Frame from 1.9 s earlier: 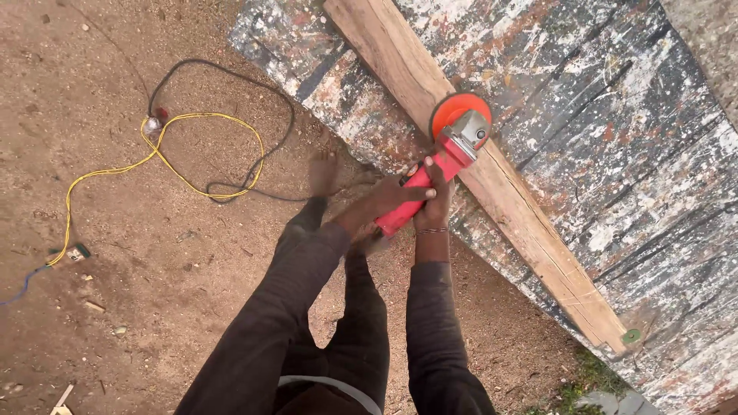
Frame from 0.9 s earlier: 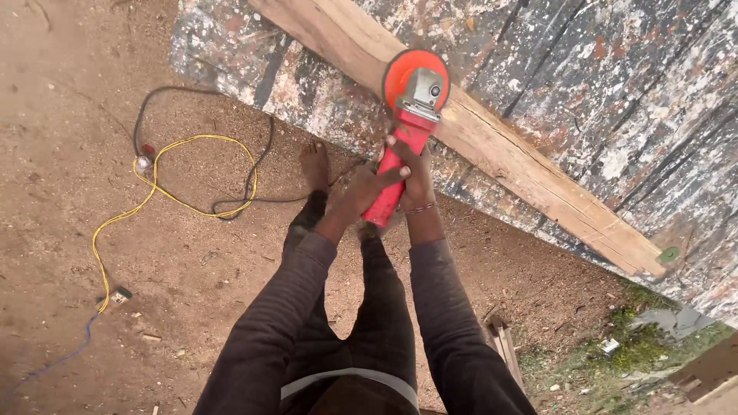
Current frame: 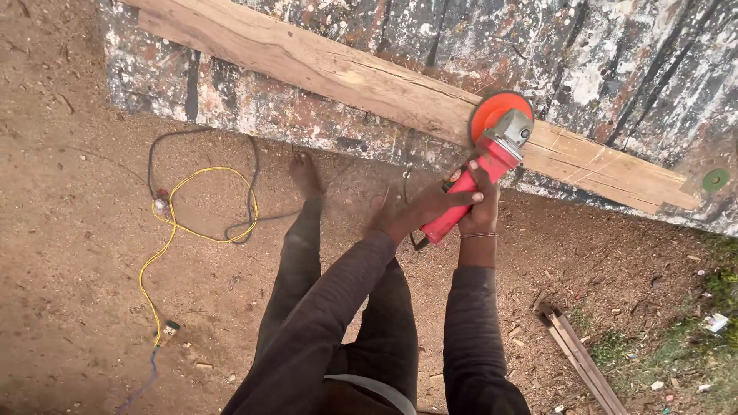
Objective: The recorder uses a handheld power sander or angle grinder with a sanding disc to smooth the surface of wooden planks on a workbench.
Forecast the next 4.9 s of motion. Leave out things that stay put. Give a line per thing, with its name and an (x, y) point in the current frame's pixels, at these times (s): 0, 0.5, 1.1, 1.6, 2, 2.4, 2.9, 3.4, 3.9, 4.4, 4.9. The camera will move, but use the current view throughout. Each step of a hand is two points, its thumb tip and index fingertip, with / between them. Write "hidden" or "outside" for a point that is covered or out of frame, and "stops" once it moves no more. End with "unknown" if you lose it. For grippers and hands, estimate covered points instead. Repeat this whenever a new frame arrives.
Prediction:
red angle grinder with orange sanding disc: (487, 165) (254, 91) (461, 201) (424, 176) (282, 129) (226, 101) (504, 191) (600, 219) (492, 196) (637, 232) (630, 262)
left hand: (472, 199)/(464, 198) (267, 125)/(286, 136) (453, 234)/(451, 225) (415, 208)/(412, 204) (284, 164)/(292, 164) (235, 134)/(257, 133) (489, 220)/(484, 217) (578, 244)/(564, 238) (486, 225)/(480, 220) (614, 255)/(597, 251) (601, 280)/(584, 271)
right hand: (471, 165)/(469, 160) (234, 100)/(247, 86) (445, 205)/(450, 193) (407, 178)/(409, 170) (257, 135)/(268, 125) (210, 116)/(232, 97) (502, 197)/(505, 183) (594, 221)/(589, 212) (492, 207)/(494, 190) (640, 236)/(635, 226) (642, 268)/(636, 253)

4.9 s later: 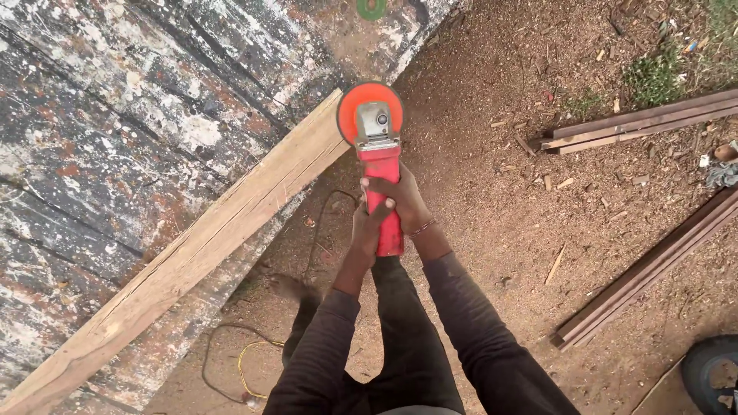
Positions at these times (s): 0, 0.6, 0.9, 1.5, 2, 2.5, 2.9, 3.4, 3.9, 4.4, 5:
red angle grinder with orange sanding disc: (381, 167) (369, 165) (377, 164) (358, 170) (232, 283) (337, 226) (347, 209) (231, 302) (265, 290) (264, 266) (115, 374)
left hand: (386, 204)/(387, 198) (382, 200)/(384, 195) (389, 199)/(391, 193) (369, 200)/(372, 193) (249, 306)/(264, 287) (351, 255)/(356, 244) (362, 242)/(364, 233) (253, 327)/(265, 315) (292, 311)/(302, 297) (259, 287)/(269, 271) (140, 381)/(162, 360)
right hand: (364, 186)/(367, 163) (356, 184)/(360, 165) (364, 183)/(367, 165) (343, 186)/(345, 170) (220, 312)/(230, 280) (320, 250)/(325, 225) (330, 232)/(333, 215) (213, 331)/(219, 300) (256, 317)/(261, 291) (254, 277)/(254, 269) (110, 395)/(112, 377)

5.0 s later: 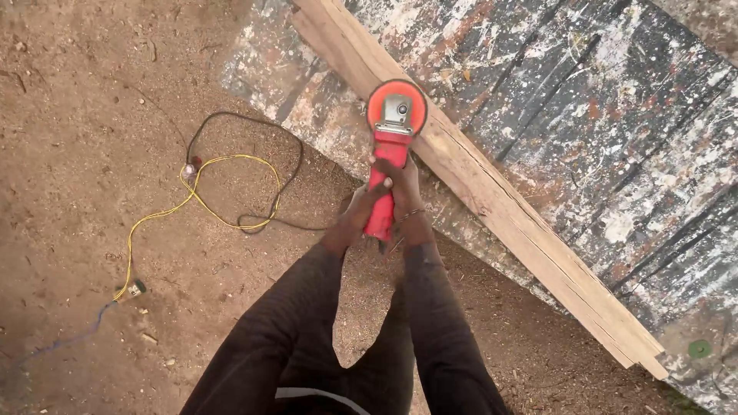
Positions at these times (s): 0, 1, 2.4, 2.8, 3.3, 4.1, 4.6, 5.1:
red angle grinder with orange sanding disc: (390, 156) (533, 288) (392, 159) (510, 298) (482, 260) (490, 233) (616, 372) (578, 362)
left hand: (387, 185)/(394, 191) (517, 313)/(499, 280) (393, 195)/(395, 192) (501, 325)/(486, 301) (472, 291)/(459, 270) (474, 260)/(469, 259) (596, 390)/(572, 370) (567, 383)/(543, 358)
right hand: (379, 162)/(385, 150) (526, 283)/(516, 280) (377, 164)/(382, 149) (503, 294)/(499, 284) (475, 260)/(471, 256) (478, 236)/(479, 227) (621, 374)/(613, 363) (579, 359)/(565, 346)

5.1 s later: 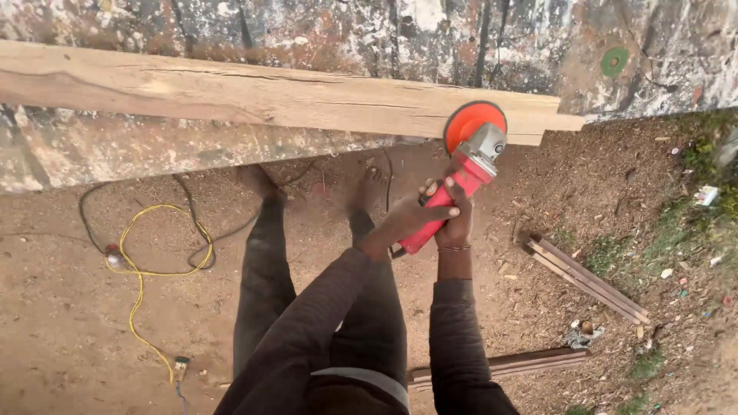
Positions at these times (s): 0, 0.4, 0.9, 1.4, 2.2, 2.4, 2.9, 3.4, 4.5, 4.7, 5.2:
red angle grinder with orange sanding disc: (459, 182) (221, 154) (185, 158) (498, 206) (505, 297) (502, 264) (402, 137) (268, 139) (61, 195) (19, 190) (51, 196)
long wooden plank with notched ends: (236, 93) (236, 93) (236, 93) (236, 93) (317, 77) (312, 72) (272, 50) stops
left hand: (452, 211)/(439, 199) (237, 192)/(249, 187) (208, 195)/(220, 188) (305, 198)/(270, 177) (257, 113)/(252, 72) (259, 100)/(240, 80) (400, 203)/(406, 191) (290, 171)/(301, 155) (94, 216)/(117, 201) (53, 214)/(93, 196) (69, 220)/(108, 197)
right hand: (451, 180)/(441, 176) (189, 170)/(200, 156) (160, 176)/(170, 161) (493, 204)/(486, 196) (509, 301)/(496, 284) (500, 270)/(490, 251) (389, 152)/(388, 137) (256, 155)/(257, 154) (28, 220)/(43, 212) outside/(8, 209) (32, 214)/(46, 210)

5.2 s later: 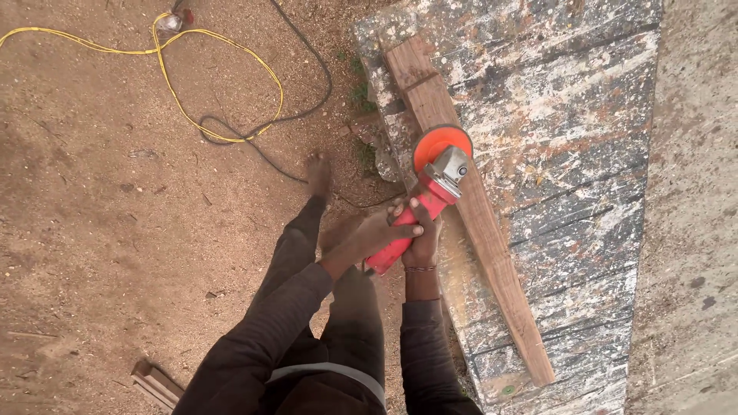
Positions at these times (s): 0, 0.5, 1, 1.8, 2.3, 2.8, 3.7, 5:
red angle grinder with orange sanding disc: (423, 202) (432, 237) (431, 166) (421, 145) (415, 161) (406, 163) (449, 285) (451, 296)
left hand: (418, 234)/(409, 215) (422, 259)/(411, 231) (421, 193)/(421, 185) (417, 186)/(413, 183) (411, 200)/(406, 185) (399, 201)/(392, 194) (436, 306)/(423, 288) (443, 312)/(433, 293)
right hand: (413, 201)/(409, 197) (421, 236)/(419, 230) (417, 170)/(418, 162) (410, 150)/(407, 145) (405, 167)/(404, 161) (396, 168)/(397, 161) (443, 286)/(442, 279) (449, 288)/(440, 286)

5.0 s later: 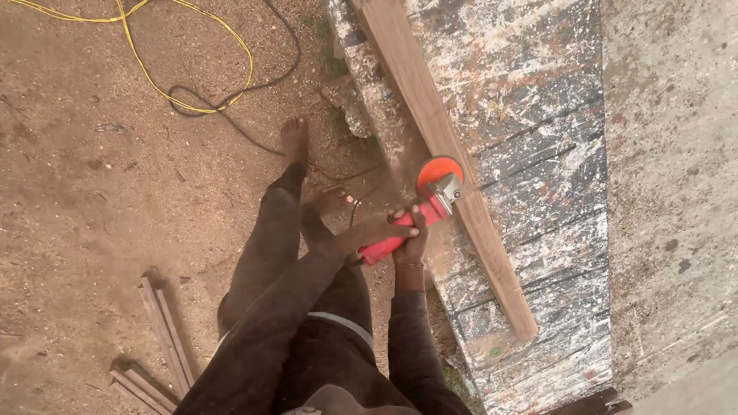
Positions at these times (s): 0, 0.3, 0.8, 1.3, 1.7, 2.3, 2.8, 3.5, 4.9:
red angle grinder with orange sanding disc: (419, 216) (414, 161) (410, 139) (426, 193) (373, 64) (370, 76) (426, 227) (437, 250) (469, 273)
left hand: (411, 229)/(403, 221) (408, 179)/(401, 181) (407, 161)/(399, 165) (423, 208)/(409, 204) (371, 85)/(374, 94) (367, 105)/(364, 112) (410, 240)/(408, 239) (421, 264)/(416, 258) (455, 287)/(441, 276)
right hand: (415, 206)/(407, 206) (408, 153)/(402, 155) (404, 133)/(397, 136) (426, 182)/(420, 183) (363, 55)/(360, 61) (358, 72)/(362, 69) (424, 228)/(426, 221) (439, 254)/(441, 247) (469, 272)/(469, 265)

